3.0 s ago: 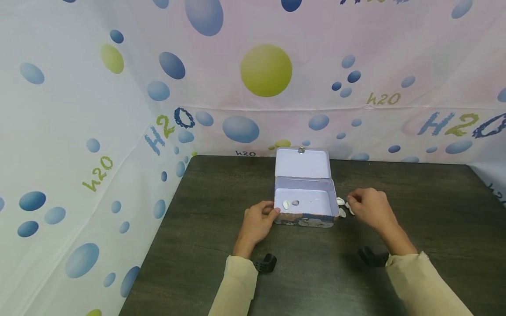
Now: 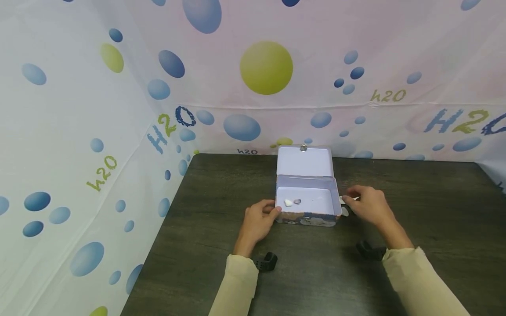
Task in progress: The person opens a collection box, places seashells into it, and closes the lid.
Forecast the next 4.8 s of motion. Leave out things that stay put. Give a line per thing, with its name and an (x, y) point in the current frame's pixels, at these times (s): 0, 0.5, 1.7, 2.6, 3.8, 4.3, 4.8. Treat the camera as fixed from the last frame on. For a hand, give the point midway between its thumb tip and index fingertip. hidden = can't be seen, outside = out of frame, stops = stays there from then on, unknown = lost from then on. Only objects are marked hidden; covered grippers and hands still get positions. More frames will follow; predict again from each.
round white seashell: (345, 212) hidden (346, 211) (355, 201) (324, 192) (304, 203) (304, 203)
right hand: (345, 196) (344, 207) (344, 213) (352, 200) (316, 192) (313, 192) (326, 190)

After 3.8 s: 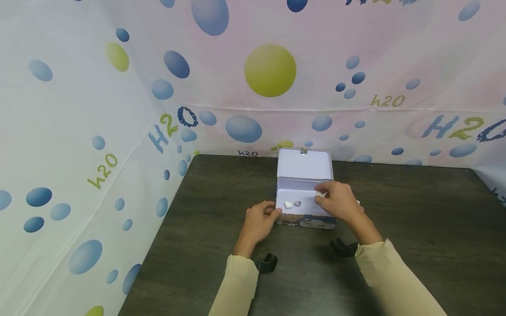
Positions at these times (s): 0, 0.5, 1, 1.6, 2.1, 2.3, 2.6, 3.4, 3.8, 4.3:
round white seashell: (324, 194) (305, 205) stops
right hand: (316, 194) (314, 194) (327, 192) (349, 191) (356, 200) (356, 203) (355, 208) (355, 213) (356, 211) (356, 205)

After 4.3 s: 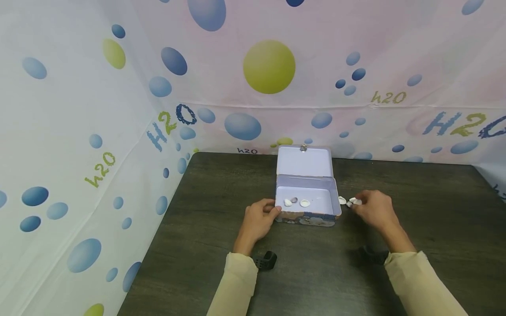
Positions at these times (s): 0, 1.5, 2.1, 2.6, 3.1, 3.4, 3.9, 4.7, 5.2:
cream oval seashell: (357, 202) (323, 191) (320, 200) (319, 208) stops
right hand: (356, 203) (320, 192) (313, 193) (331, 189) (349, 189) (356, 193) (362, 201) (361, 207) (363, 208)

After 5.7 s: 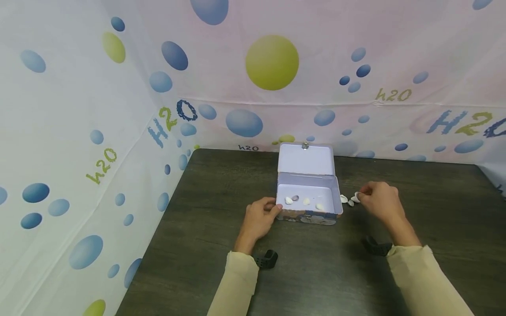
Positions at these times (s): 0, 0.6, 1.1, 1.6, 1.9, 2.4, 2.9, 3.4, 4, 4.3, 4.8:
small purple and white seashell: (357, 194) (338, 182) (321, 187) (314, 204) stops
right hand: (360, 194) (339, 184) (322, 186) (320, 188) (326, 184) (346, 182) (357, 185) (356, 192) (355, 196) (355, 198) (359, 200)

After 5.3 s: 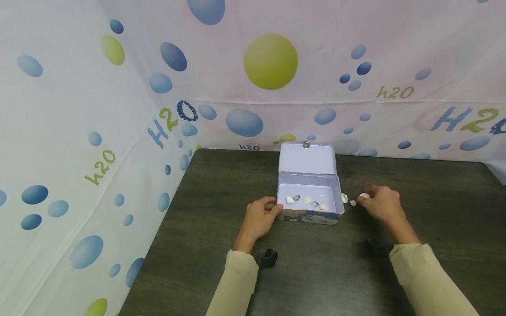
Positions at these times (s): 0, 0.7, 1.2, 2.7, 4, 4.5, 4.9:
white oval seashell: (364, 195) (358, 185) (344, 184) (303, 195) stops
right hand: (363, 196) (355, 185) (342, 184) (315, 188) (351, 181) (355, 190) (354, 197)

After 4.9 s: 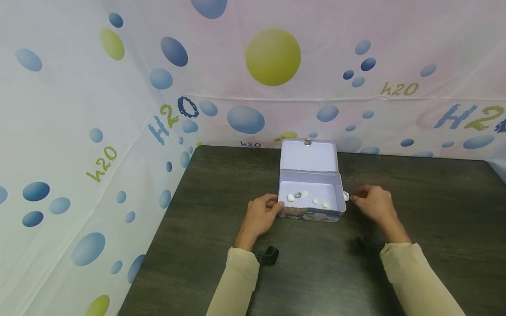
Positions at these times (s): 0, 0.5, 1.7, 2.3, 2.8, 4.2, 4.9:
small grayish white seashell: (354, 201) (352, 200) (354, 200) (351, 189) (341, 182) (297, 205) (297, 205)
right hand: (356, 195) (354, 198) (354, 202) (351, 189) (341, 184) (314, 186) (341, 177)

